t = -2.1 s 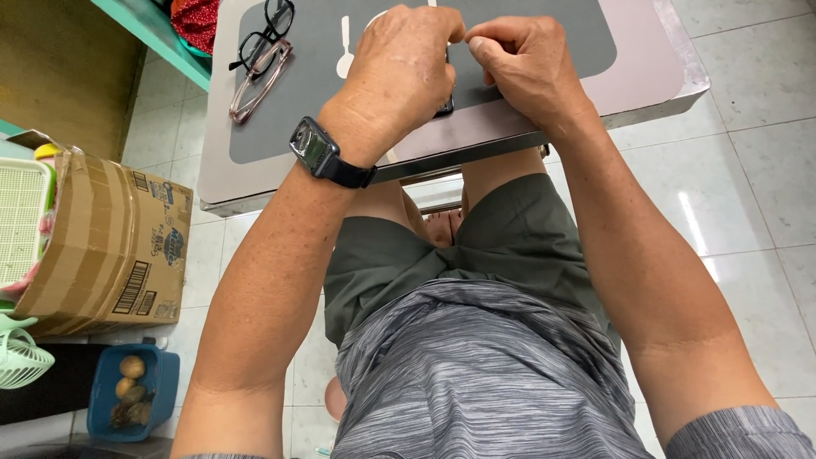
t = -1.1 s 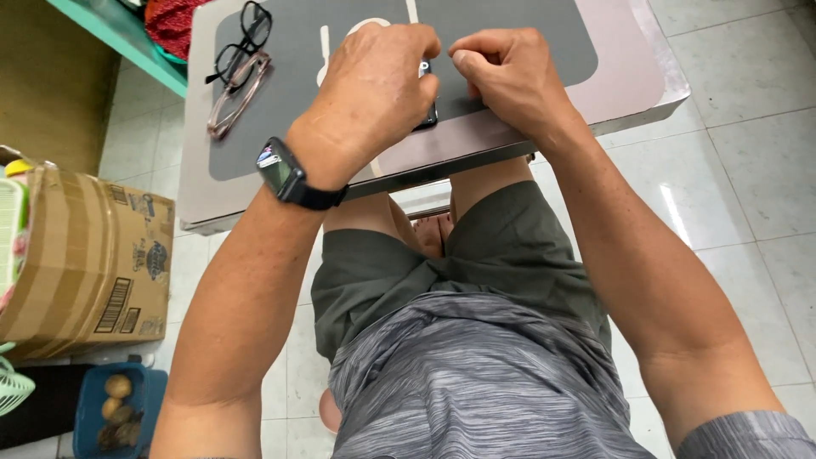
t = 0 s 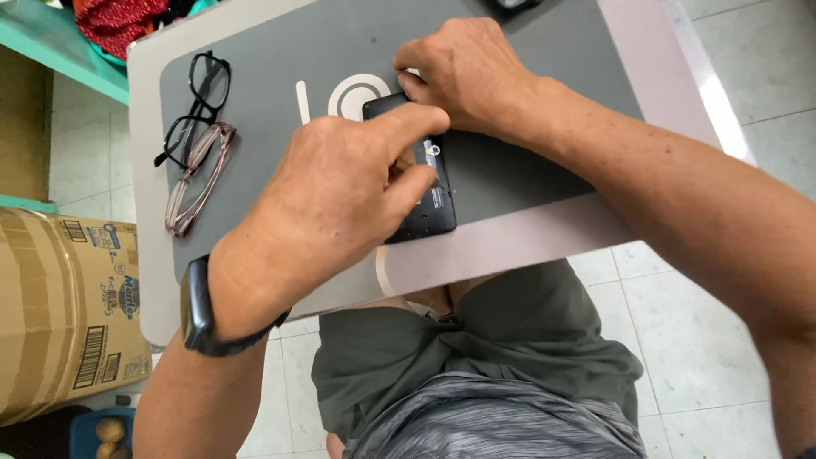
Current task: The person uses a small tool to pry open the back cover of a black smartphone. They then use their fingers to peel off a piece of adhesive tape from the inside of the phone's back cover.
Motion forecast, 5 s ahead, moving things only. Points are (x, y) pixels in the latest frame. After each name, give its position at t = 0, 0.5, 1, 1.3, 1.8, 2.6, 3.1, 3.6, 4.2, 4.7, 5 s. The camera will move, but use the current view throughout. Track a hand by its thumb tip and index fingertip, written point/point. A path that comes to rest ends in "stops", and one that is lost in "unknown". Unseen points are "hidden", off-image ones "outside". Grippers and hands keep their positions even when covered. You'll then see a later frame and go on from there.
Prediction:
left hand: (410, 166)/(437, 130) (402, 177)/(433, 143) (389, 205)/(425, 198) (372, 208)/(422, 201) (368, 206)/(419, 200) (448, 172)/(417, 164) (402, 201)/(452, 181) (364, 233)/(459, 197) (386, 222)/(455, 197) (418, 192)/(455, 170) (454, 160)/(442, 167)
right hand: (420, 75)/(443, 78) (411, 69)/(433, 77) (403, 68)/(426, 73) (409, 70)/(430, 77) (409, 72)/(426, 81) (412, 76)/(433, 84) (411, 81)/(432, 89) stops

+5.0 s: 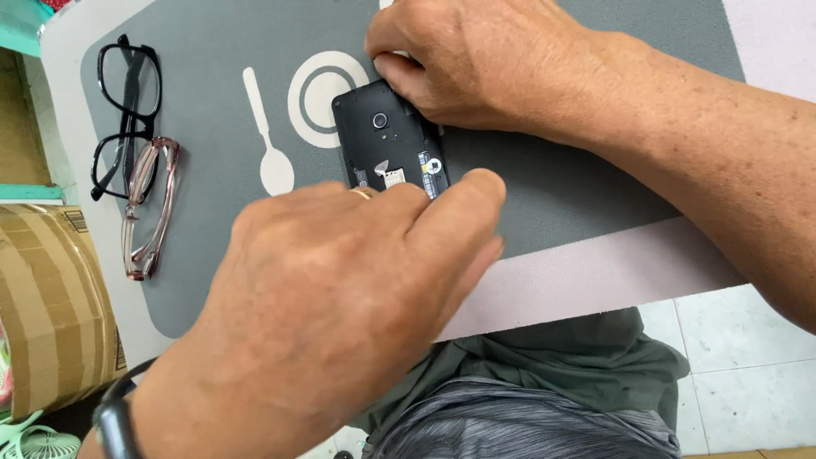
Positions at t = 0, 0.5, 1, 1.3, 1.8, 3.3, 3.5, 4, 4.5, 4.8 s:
left hand: (466, 203)/(448, 226) (418, 259)/(476, 227) (399, 252)/(437, 242) (469, 209)/(409, 243) (390, 246)/(504, 199) (389, 240)/(477, 198) (389, 221)/(474, 191) (395, 212)/(476, 190) (421, 210)/(464, 197) (434, 212)/(460, 192)

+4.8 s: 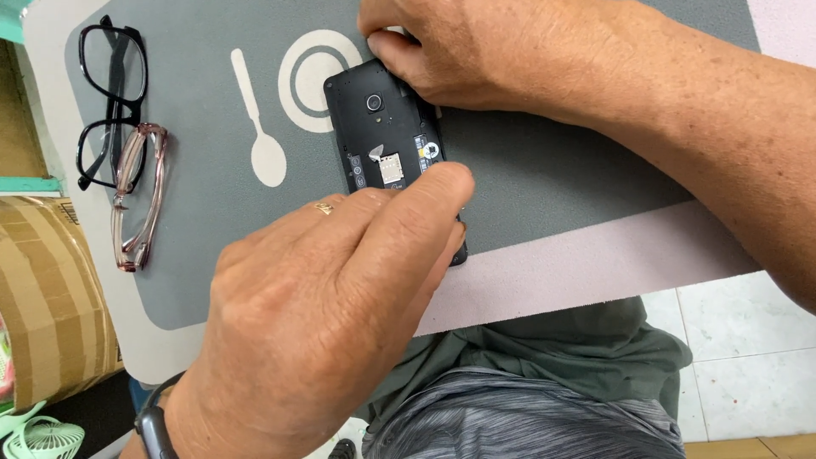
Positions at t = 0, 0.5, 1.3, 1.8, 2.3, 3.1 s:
left hand: (425, 202)/(453, 180) (383, 269)/(493, 212) (415, 201)/(465, 196) (411, 197)/(460, 205) (355, 217)/(459, 203) (403, 266)/(495, 211)

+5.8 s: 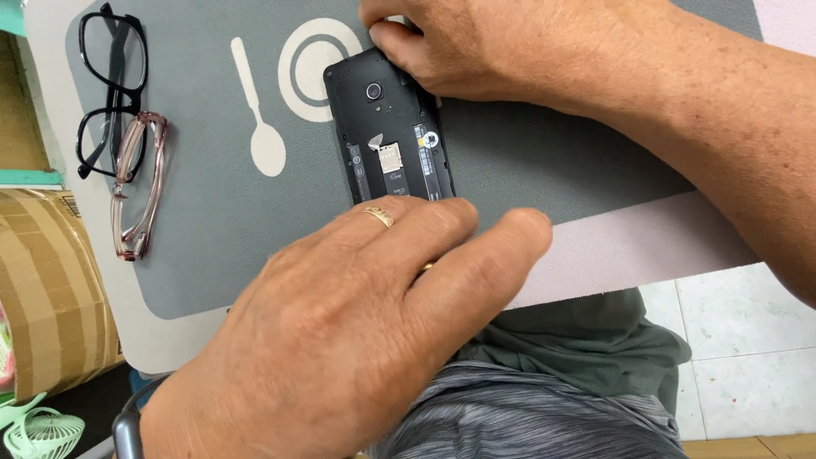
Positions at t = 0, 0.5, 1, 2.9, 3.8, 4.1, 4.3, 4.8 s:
small brass-colored screwdriver tool: (427, 266) (421, 264) (416, 262) (290, 261) (269, 183) (270, 177) (274, 175) (281, 174)
left hand: (451, 281)/(524, 228) (428, 262)/(507, 227) (449, 309)/(506, 230) (283, 262)/(322, 232) (274, 171)/(275, 132) (269, 164)/(280, 121) (272, 163)/(285, 122) (287, 163)/(290, 122)

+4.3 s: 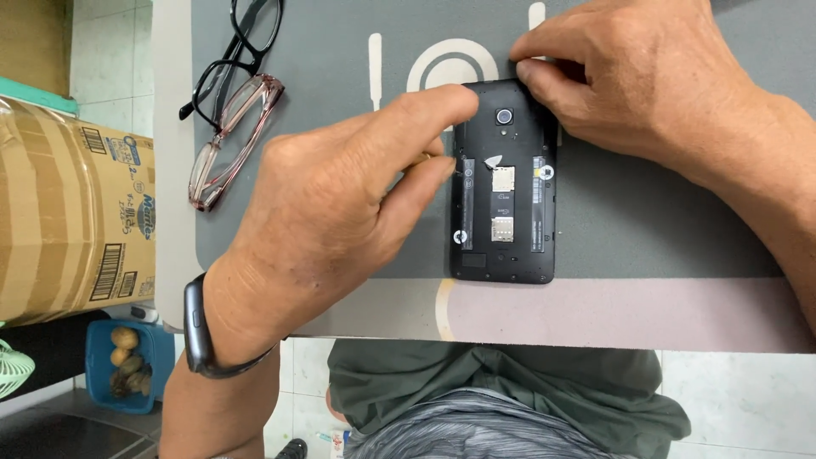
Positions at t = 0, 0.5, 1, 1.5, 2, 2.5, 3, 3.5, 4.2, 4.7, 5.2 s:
left hand: (419, 147)/(461, 115) (430, 151)/(462, 116) (435, 149)/(469, 116) (474, 137)/(460, 120) (402, 141)/(488, 91) (467, 96)/(483, 76) (450, 129)/(510, 106) (453, 109)/(513, 95) (451, 116)/(497, 89) (459, 116)/(522, 91) (459, 125)/(498, 78)
right hand: (542, 58)/(552, 86) (538, 59)/(536, 80) (538, 62)/(542, 82) (541, 55)/(529, 69) (523, 39)/(511, 35) (533, 47)/(505, 49) (521, 46)/(507, 54) (521, 48)/(511, 60) (522, 53)/(512, 64) (520, 52)/(509, 61) (517, 50)/(506, 56)

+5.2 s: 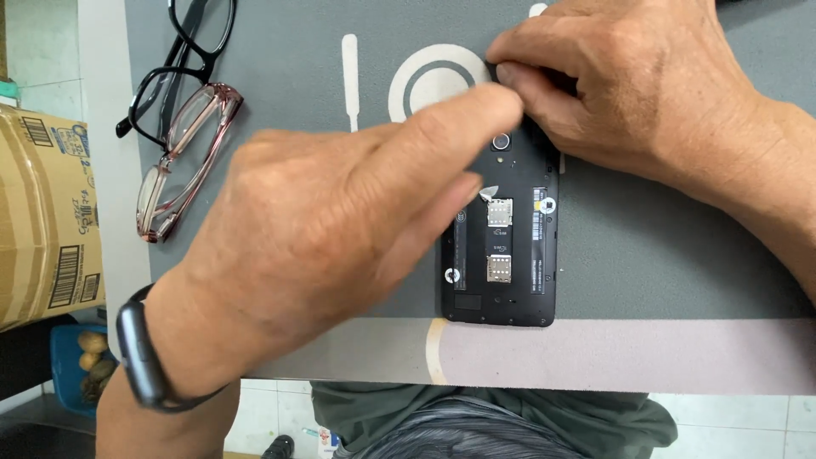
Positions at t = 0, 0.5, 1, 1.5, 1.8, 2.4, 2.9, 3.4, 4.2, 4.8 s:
small brass-colored screwdriver tool: hidden hidden hidden (418, 214) hidden hidden hidden (409, 171) hidden hidden
left hand: (455, 166)/(504, 116) (433, 193)/(509, 138) (432, 183)/(510, 156) (450, 202)/(534, 211) (426, 138)/(488, 162) (435, 184)/(519, 182) (448, 186)/(517, 184) (482, 154)/(463, 82) (461, 150)/(491, 144) (426, 153)/(495, 152)
right hand: (516, 58)/(502, 64) (520, 56)/(505, 70) (518, 57)/(508, 63) (523, 56)/(513, 70) (520, 59)/(516, 75) (520, 60)/(525, 82) (522, 58)/(523, 79) (526, 58)/(520, 77) (523, 56)/(523, 79) (524, 59)/(527, 82)

